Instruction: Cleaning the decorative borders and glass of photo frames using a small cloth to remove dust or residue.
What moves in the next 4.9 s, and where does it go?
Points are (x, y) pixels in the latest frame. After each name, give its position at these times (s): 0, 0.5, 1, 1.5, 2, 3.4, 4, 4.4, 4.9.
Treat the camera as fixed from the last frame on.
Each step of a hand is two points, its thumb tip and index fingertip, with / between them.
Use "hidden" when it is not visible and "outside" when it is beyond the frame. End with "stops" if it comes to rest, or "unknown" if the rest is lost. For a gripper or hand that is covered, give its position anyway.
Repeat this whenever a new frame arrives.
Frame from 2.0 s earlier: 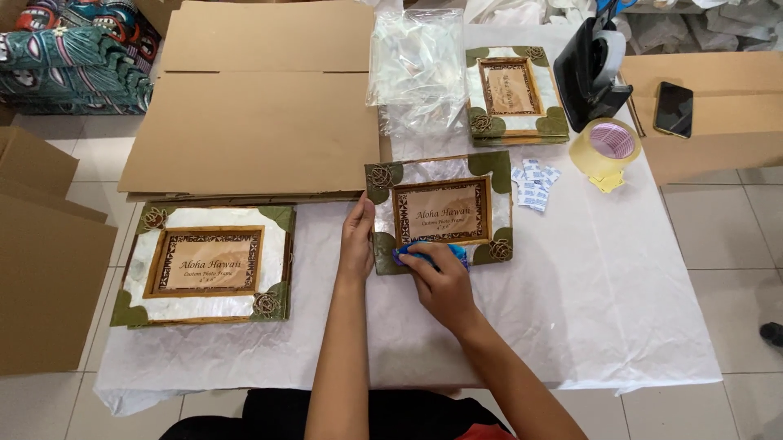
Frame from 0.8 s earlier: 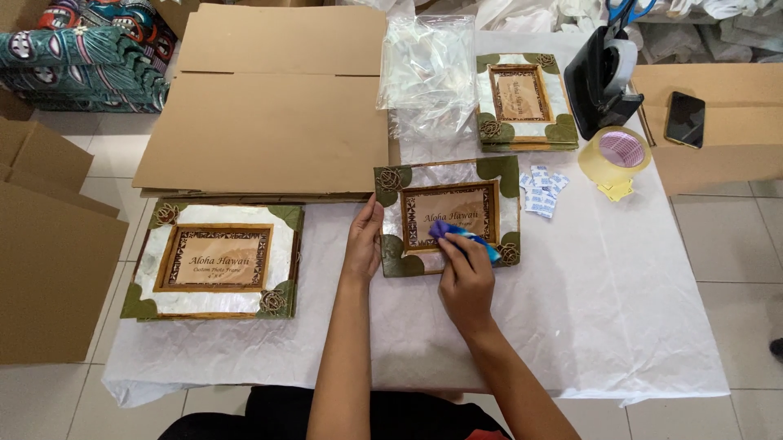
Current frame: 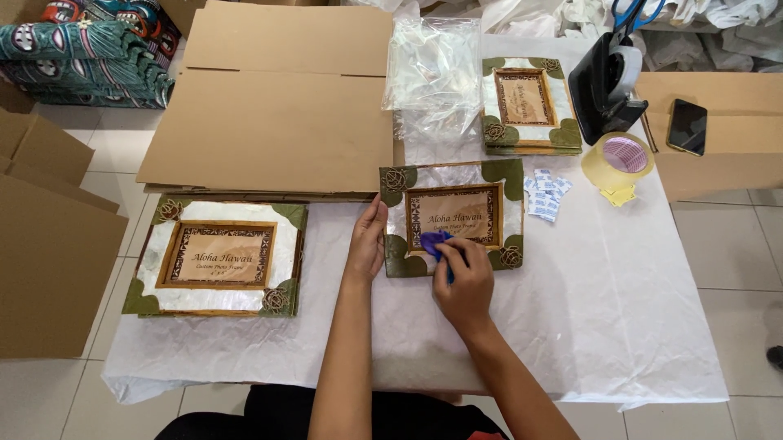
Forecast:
small blue, purple and green cloth: (438, 247) (421, 250) (429, 251) (444, 248) (419, 247) (440, 258) (443, 252) (443, 252) (431, 253)
left hand: (382, 205)/(381, 190) (381, 205)/(380, 190) (396, 215)/(384, 190) (392, 214)/(383, 190) (394, 215)/(384, 189) (395, 214)/(383, 190) (394, 210)/(384, 186) stops
right hand: (447, 254)/(436, 248) (422, 262)/(413, 250) (435, 255)/(432, 247) (449, 253)/(446, 246) (416, 263)/(409, 232) (438, 255)/(435, 245) (445, 250)/(445, 241) (442, 248)/(443, 245) (423, 254)/(429, 247)

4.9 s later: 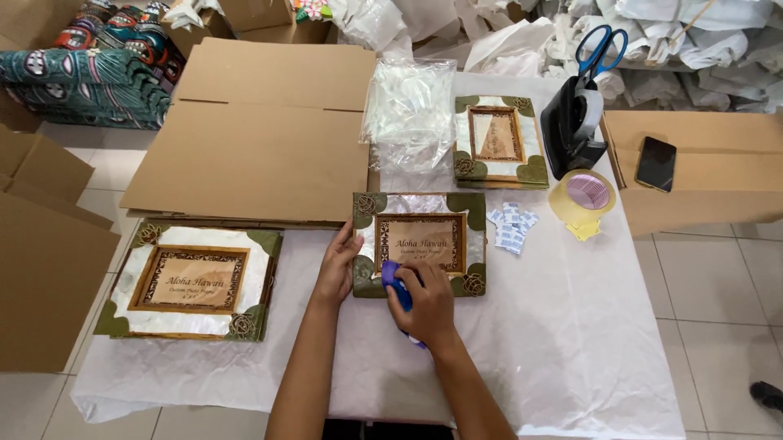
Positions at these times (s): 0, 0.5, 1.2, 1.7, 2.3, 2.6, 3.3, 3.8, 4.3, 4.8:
small blue, purple and green cloth: (396, 284) (416, 273) (431, 264) (418, 271) (401, 275) (425, 271) (398, 271) (434, 273) (390, 276) (415, 272)
right hand: (389, 285)/(395, 277) (424, 266)/(419, 259) (419, 292)/(420, 261) (417, 298)/(404, 265) (389, 294)/(393, 261) (413, 285)/(428, 256) (383, 295)/(390, 261) (414, 294)/(439, 263) (371, 301)/(380, 264) (397, 294)/(414, 260)

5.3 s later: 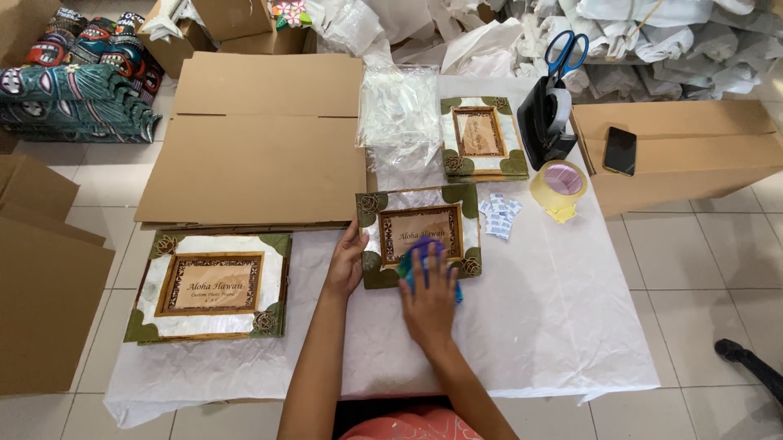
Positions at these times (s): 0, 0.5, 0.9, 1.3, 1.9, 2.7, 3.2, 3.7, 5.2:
small blue, purple and green cloth: (423, 259) (414, 258) (433, 259) (454, 256) (451, 253) (469, 237) (438, 260) (451, 246) (462, 232)
right hand: (400, 278)/(414, 249) (399, 279)/(407, 249) (437, 275)/(432, 255) (462, 264)/(466, 244) (430, 274)/(444, 247) (442, 261)/(462, 235) (443, 287)/(429, 263) (434, 271)/(457, 238) (454, 259)/(464, 231)

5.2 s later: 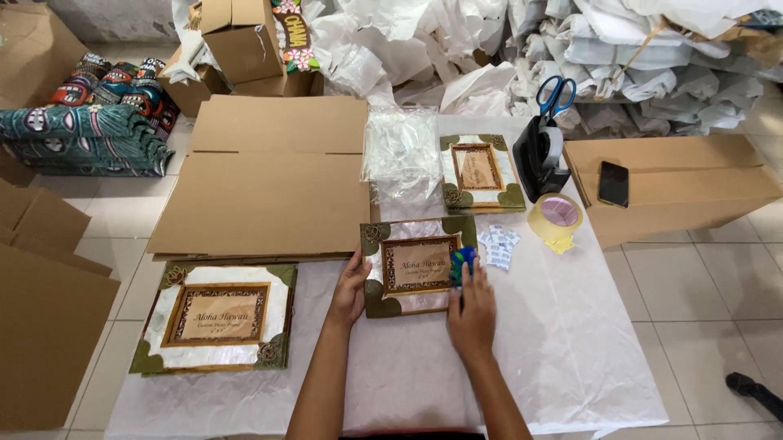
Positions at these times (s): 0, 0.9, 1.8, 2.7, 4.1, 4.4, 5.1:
small blue, purple and green cloth: (461, 263) (414, 280) (403, 282) (376, 260) (375, 271) (379, 296) (440, 273)
right hand: (454, 289)/(463, 262) (428, 298)/(421, 278) (395, 318)/(395, 287) (372, 280)/(368, 250) (367, 295)/(366, 267) (378, 322)/(368, 297) (441, 300)/(442, 273)

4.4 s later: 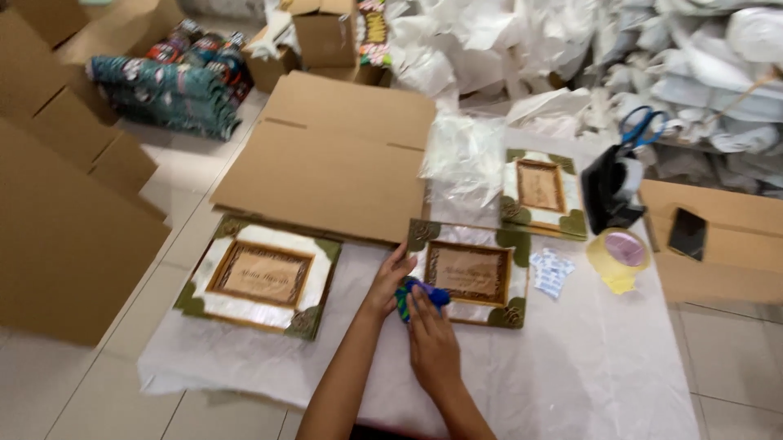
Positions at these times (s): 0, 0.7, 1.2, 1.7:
small blue, purple and green cloth: (418, 297) (486, 288) (452, 295) (447, 297)
right hand: (413, 323)/(407, 295) (482, 316)/(488, 289) (453, 319)/(448, 295) (450, 321)/(441, 298)

